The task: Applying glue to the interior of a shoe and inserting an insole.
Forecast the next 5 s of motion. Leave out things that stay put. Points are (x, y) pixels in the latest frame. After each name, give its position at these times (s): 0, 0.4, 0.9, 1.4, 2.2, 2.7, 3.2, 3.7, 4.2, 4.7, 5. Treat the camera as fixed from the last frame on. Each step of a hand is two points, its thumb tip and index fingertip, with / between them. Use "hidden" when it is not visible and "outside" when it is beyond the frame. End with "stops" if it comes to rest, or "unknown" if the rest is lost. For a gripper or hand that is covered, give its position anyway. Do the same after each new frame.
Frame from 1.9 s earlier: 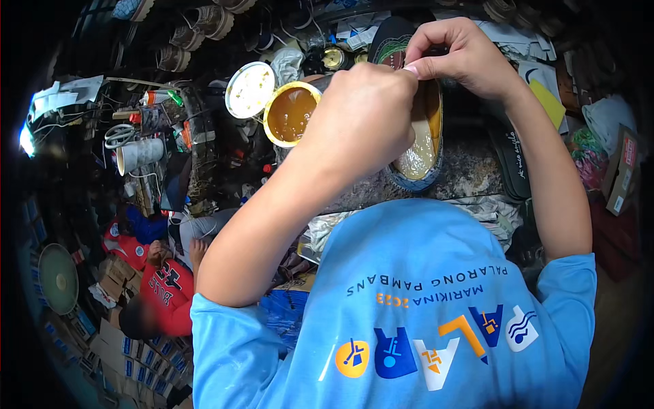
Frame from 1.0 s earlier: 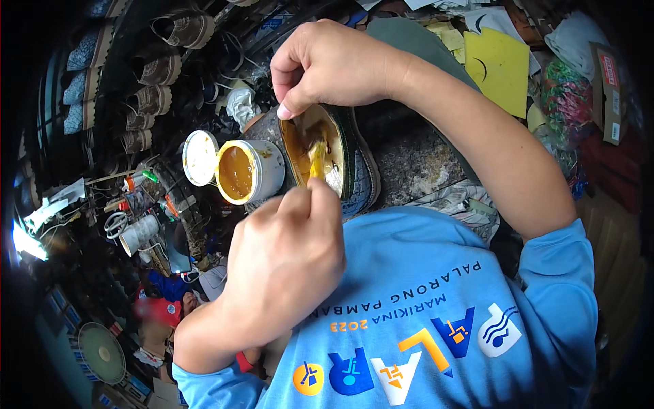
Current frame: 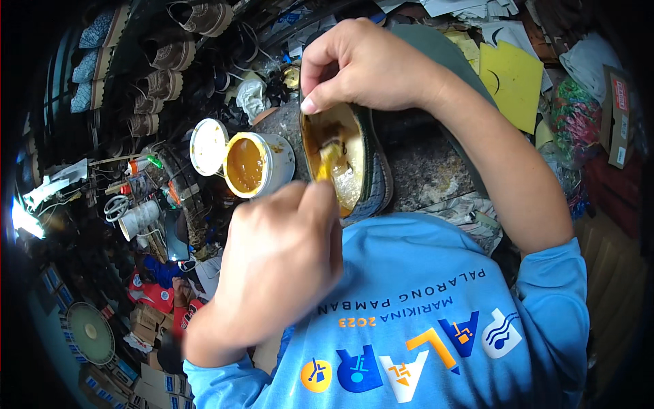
green, brown and black leather shoe: (345, 133) (331, 137) (348, 130) (340, 136) (346, 139) (331, 130) (327, 126) (345, 131) (340, 120) (369, 147) (361, 152)
yellow-handled glue brush: (325, 172) (318, 157) (320, 171) (322, 186) (324, 215) (225, 186) (211, 208) (130, 258) hidden hidden hidden
left hand: (325, 218)/(316, 218) (325, 192)/(321, 186) (327, 143)/(321, 143) (322, 194)/(305, 197) (316, 241)/(308, 237) (213, 185)/(218, 193) (186, 215)/(193, 223) (116, 281)/(120, 276) (328, 164)/(320, 159) (327, 142)/(321, 135) (310, 120)/(308, 117)
right hand: (309, 109)/(314, 98) (309, 107)/(313, 96) (315, 89)/(317, 80) (315, 119)/(316, 105) (309, 116)/(314, 107) (319, 107)/(324, 95) (318, 100)/(327, 91) (338, 99)/(345, 91) (313, 80)/(319, 71) (325, 75)/(323, 65) (319, 69)/(319, 59)

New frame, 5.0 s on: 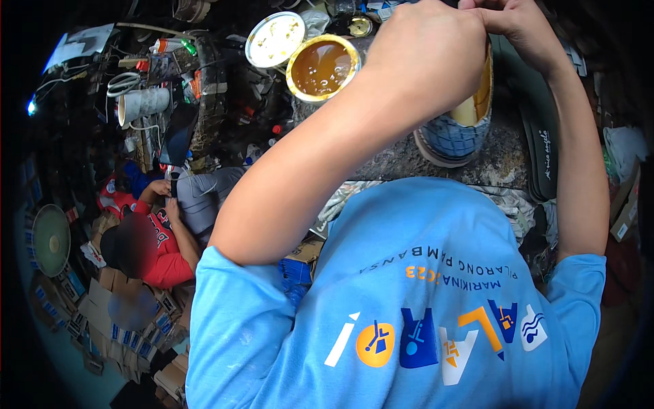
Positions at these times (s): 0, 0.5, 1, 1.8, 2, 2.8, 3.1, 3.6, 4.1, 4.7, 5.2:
green, brown and black leather shoe: (460, 108) (460, 109) (448, 112) (446, 83) (454, 76) (449, 85) (440, 87) (448, 82) (444, 60) (452, 76) (452, 76)
yellow-handled glue brush: hidden hidden hidden hidden (495, 65) (483, 63) (478, 63) (532, 73) (270, 60) (300, 58) (300, 58)
dark green insole with white lettering: (538, 133) (538, 133) (538, 133) (538, 133) (538, 133) (538, 133) (538, 133) (538, 133) (538, 133) (538, 133) (532, 110)
left hand: (448, 51)/(441, 50) (441, 73)/(441, 68) (436, 63)/(431, 62) (438, 82)/(429, 78) (440, 101)/(436, 91) (428, 94)/(431, 85) (420, 105)/(427, 100) (387, 138)/(392, 119) (233, 99)/(247, 86) (228, 114)/(230, 103) (397, 81)/(359, 66)
right hand: (462, 20)/(464, 14) (448, 22)/(452, 17) (443, 26)/(445, 23) (442, 20)/(445, 20) (457, 31)/(457, 28) (448, 34)/(452, 33) (434, 42)/(440, 39) (447, 52)/(456, 46) (464, 55)/(470, 21) (523, 102)/(540, 68) (526, 182)/(559, 156)

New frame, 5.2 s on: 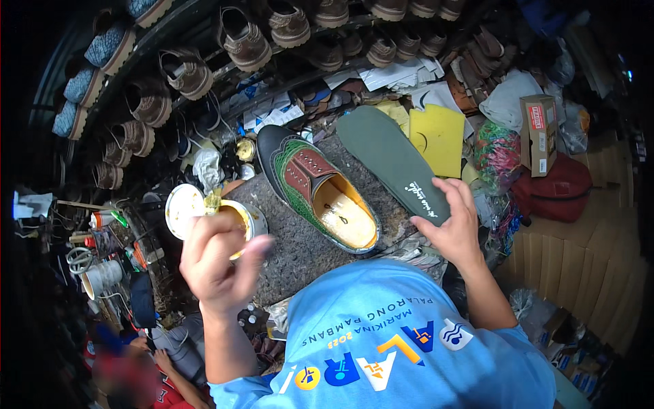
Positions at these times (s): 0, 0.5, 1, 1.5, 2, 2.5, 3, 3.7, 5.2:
green, brown and black leather shoe: (315, 189) (315, 189) (313, 189) (369, 226) (339, 207) (313, 191) (290, 177) (288, 178) (287, 163)
dark green insole with white lettering: (394, 164) (259, 120) (238, 203) (265, 170) (291, 189) (261, 173) (314, 198) (319, 218) hidden
left hand: (271, 240)/(244, 242) (240, 244)/(232, 156) (264, 244)/(271, 224) (321, 247)/(319, 237) (349, 255)/(339, 256) (332, 246)/(334, 229) (297, 238)/(297, 228) (293, 234)/(304, 201) (312, 208)/(304, 205)
right hand: (418, 221)/(434, 182) (359, 264)/(366, 201) (370, 266)/(365, 219) (368, 269)/(383, 230) (373, 272)/(381, 233) (370, 264)/(370, 259) (318, 266)/(315, 258) (302, 262)/(293, 248) (307, 242)/(301, 233)

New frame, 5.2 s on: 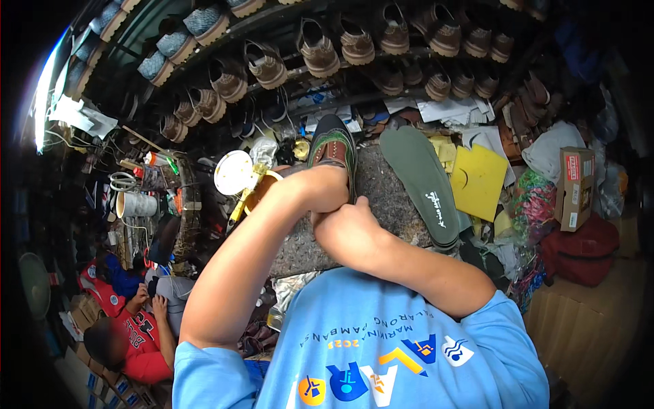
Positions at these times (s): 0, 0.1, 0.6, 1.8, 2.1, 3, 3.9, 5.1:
green, brown and black leather shoe: (333, 162) (336, 160) (333, 161) (336, 165) (333, 163) (336, 162) (327, 176) (333, 173)
left hand: (343, 201)/(338, 200) (344, 199)/(339, 194) (356, 153)/(350, 138) unknown
right hand: (331, 231)/(328, 222) (336, 231)/(333, 225) (343, 235)/(341, 232) (332, 231)/(334, 230) (327, 232)/(328, 232) (326, 232)/(328, 233) (353, 220)/(355, 216) (342, 213)/(346, 209)

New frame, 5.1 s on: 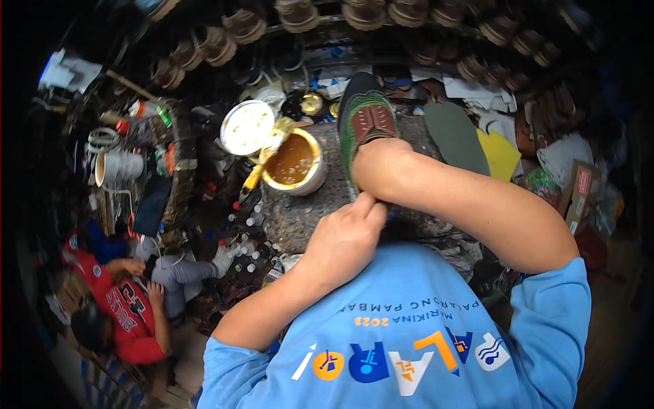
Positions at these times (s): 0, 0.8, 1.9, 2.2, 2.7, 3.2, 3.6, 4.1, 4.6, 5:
green, brown and black leather shoe: (368, 137) (366, 137) (361, 134) (364, 132) (365, 133) (364, 134) (368, 140) (375, 147) (379, 146) (368, 143)
dark green insole with white lettering: (364, 172) (364, 172) (364, 172) (364, 172) (364, 172) (364, 172) (364, 172) (375, 177) (379, 169) (371, 168)
left hand: (371, 229)/(377, 209) (373, 227)/(368, 219) (354, 172)/(348, 171) (341, 175)/(336, 172) (348, 183)/(345, 178) (351, 181)/(349, 178) (339, 212)/(358, 192) (365, 239)/(367, 238) (291, 185)/(285, 157) (246, 197)/(240, 169)
right hand: (371, 183)/(373, 178) (379, 191)/(378, 189) (367, 216)/(364, 212) (366, 216)/(364, 214) (366, 213)/(362, 207) (369, 219)/(365, 214) (388, 187)/(391, 185) (405, 195)/(411, 195) (397, 228)/(398, 222) (385, 225)/(386, 224)

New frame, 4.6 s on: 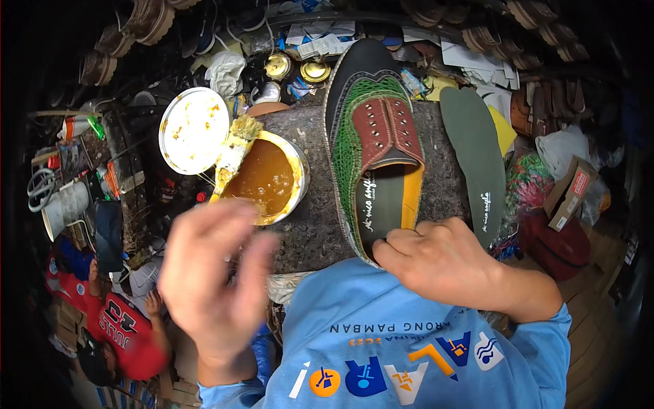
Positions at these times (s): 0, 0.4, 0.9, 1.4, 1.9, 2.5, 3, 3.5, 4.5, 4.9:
green, brown and black leather shoe: (375, 149) (362, 150) (371, 163) (375, 172) (376, 179) (374, 173) (381, 173) stops
yellow-handled glue brush: (226, 169) (211, 177) (173, 218) (205, 224) (63, 274) (347, 301) (352, 226) (359, 247) (372, 284) (354, 212)
dark green insole with white lettering: (380, 194) (372, 195) (385, 218) stops
left hand: (265, 241)/(249, 209) (208, 232)/(191, 198) (143, 226)/(139, 227) (159, 194)/(168, 207) unknown
right hand: (399, 260)/(400, 255) (384, 256)/(384, 252) (378, 273)/(382, 251) (391, 165)/(397, 154) (394, 167)/(398, 158) (379, 164)/(380, 149) (385, 163)/(383, 148) (380, 167)/(376, 153) (384, 170)/(382, 153) (388, 169)/(387, 155)

